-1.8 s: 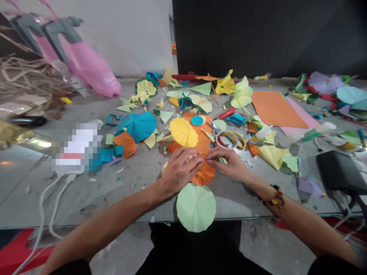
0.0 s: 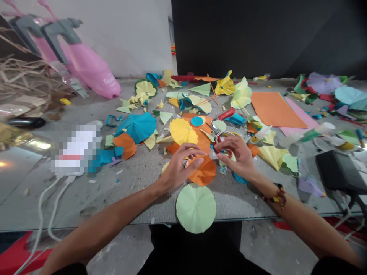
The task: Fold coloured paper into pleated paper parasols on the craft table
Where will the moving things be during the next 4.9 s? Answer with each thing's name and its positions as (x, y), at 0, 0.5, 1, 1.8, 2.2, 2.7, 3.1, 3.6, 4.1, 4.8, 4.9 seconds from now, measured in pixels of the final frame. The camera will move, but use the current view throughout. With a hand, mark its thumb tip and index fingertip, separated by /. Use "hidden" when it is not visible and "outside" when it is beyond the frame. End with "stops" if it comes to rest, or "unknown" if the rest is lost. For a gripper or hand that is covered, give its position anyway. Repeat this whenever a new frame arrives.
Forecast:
left hand: (202, 160)/(205, 155) (205, 165)/(214, 155) (199, 158)/(204, 150) (203, 160)/(200, 149) (206, 162)/(204, 155) (204, 163)/(204, 156) (204, 164)/(204, 155) (203, 159)/(201, 152) stops
right hand: (218, 154)/(224, 142) (213, 158)/(216, 148) (213, 156)/(219, 147) (210, 162)/(210, 150) (209, 162)/(209, 156) (210, 162)/(210, 159) (209, 164)/(209, 159) (207, 162)/(211, 149) (209, 160)/(212, 150) (209, 160)/(209, 160) (209, 160)/(209, 161)

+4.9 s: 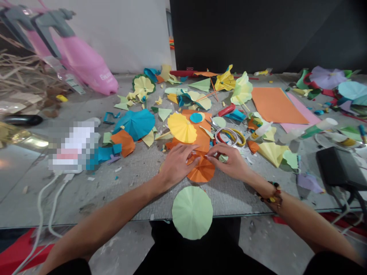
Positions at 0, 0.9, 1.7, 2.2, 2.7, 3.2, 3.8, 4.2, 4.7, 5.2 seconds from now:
orange pleated paper circle: (200, 167) (201, 171) (197, 170) (200, 171) (200, 169) (198, 169) (201, 168) (193, 168) stops
white tape roll: (226, 137) (226, 137) (226, 137) (226, 137) (226, 137) (226, 137) (226, 137) (226, 138) (225, 142) (207, 151)
left hand: (200, 158)/(199, 148) (202, 158)/(202, 146) (201, 158)/(196, 147) (204, 156)/(195, 147) (203, 155)/(195, 147) (202, 155)/(193, 146) (200, 154)/(195, 146) (196, 153)/(196, 150) (194, 152)/(196, 151) (201, 157)/(204, 154)
right hand: (208, 157)/(208, 158) (204, 157)/(204, 159) (204, 159)/(202, 158) (204, 157)/(203, 157) (206, 156)/(203, 157) (205, 156)/(203, 152) (206, 157)/(204, 148) (221, 148)/(216, 139) (223, 144)/(219, 140) (211, 157)/(207, 154)

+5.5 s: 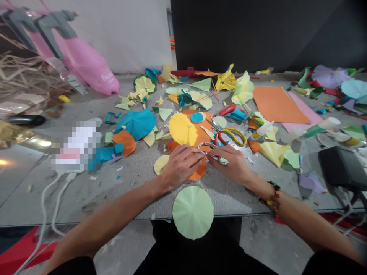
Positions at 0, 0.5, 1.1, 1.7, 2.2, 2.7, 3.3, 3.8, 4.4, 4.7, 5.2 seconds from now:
orange pleated paper circle: (193, 166) (193, 166) (193, 166) (193, 166) (193, 166) (193, 166) (193, 168) (198, 170) stops
white tape roll: (208, 151) (205, 154) (235, 136) (227, 138) stops
left hand: (204, 158)/(205, 157) (201, 159)/(207, 157) (206, 170)/(212, 171) (192, 149)/(196, 146) (202, 161)/(212, 153) (200, 158)/(208, 148) (196, 159)/(201, 146) (203, 157)/(200, 148) stops
right hand: (211, 156)/(207, 157) (212, 157)/(207, 156) (235, 140)/(231, 138) (222, 143)/(216, 134) (213, 153)/(208, 152) (213, 152)/(214, 155) (207, 159)/(207, 160) stops

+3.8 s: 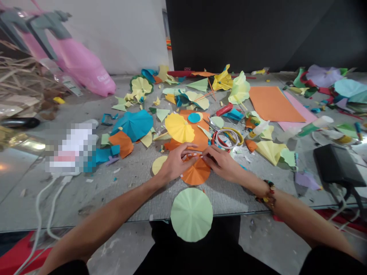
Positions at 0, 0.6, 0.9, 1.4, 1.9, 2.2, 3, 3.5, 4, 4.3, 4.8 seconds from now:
orange pleated paper circle: (196, 170) (197, 172) (197, 172) (197, 172) (197, 173) (196, 168) (191, 164) (193, 164) stops
white tape roll: (227, 138) (227, 138) (227, 138) (227, 138) (227, 138) (227, 138) (226, 139) (220, 144) (208, 151) stops
left hand: (201, 157)/(198, 148) (201, 158)/(200, 149) (202, 158)/(200, 149) (202, 158)/(200, 150) (201, 158)/(199, 150) (198, 153)/(194, 147) (196, 152)/(195, 153) (196, 153)/(200, 145) (201, 158)/(202, 155) (202, 160)/(203, 157) (197, 159)/(205, 157)
right hand: (205, 157)/(204, 160) (204, 158)/(205, 160) (203, 158)/(205, 160) (203, 158)/(205, 160) (202, 159)/(203, 160) (206, 156)/(203, 155) (216, 148)/(213, 145) (220, 150)/(217, 148) (211, 160)/(205, 158) (208, 157)/(205, 159) (209, 157)/(206, 159)

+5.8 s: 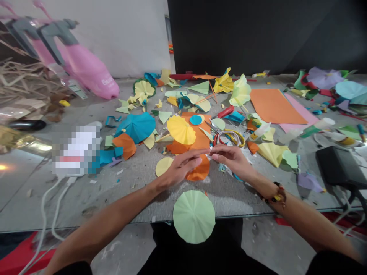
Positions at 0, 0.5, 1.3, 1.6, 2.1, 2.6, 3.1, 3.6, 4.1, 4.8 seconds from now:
left hand: (201, 159)/(209, 151) (199, 156)/(202, 144) (201, 156)/(199, 154) (202, 157)/(201, 155) (203, 158)/(202, 158) (203, 158)/(203, 159) (201, 154)/(201, 156) (202, 155)/(202, 156) (203, 158)/(204, 158) (201, 155)/(201, 156)
right hand: (212, 156)/(208, 153) (215, 152)/(217, 156) (204, 157)/(206, 160) (204, 156)/(206, 159) (204, 156)/(206, 159) (205, 157)/(206, 160) (204, 158)/(204, 158) (205, 156)/(205, 156) (205, 157)/(205, 157) (205, 159)/(204, 147)

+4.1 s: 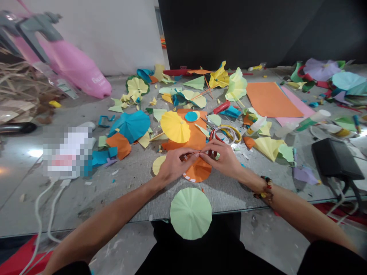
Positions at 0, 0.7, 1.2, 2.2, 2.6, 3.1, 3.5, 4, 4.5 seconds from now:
white tape roll: (224, 136) (224, 136) (224, 136) (212, 143) (203, 150) (203, 153) (205, 156) (224, 138) (225, 135)
left hand: (199, 155)/(200, 155) (197, 152)/(197, 153) (196, 151)/(196, 152) (195, 153)/(199, 146) (197, 155)/(199, 153) (196, 159)/(202, 156) (195, 164)/(203, 165) (192, 151)/(194, 146) (196, 157)/(205, 147)
right hand: (201, 154)/(200, 154) (201, 156)/(200, 144) (202, 153)/(202, 143) (211, 149)/(206, 146) (207, 155)/(201, 155) (209, 156)/(203, 156) (212, 158)/(204, 158) (219, 138)/(214, 135) (212, 145)/(208, 143)

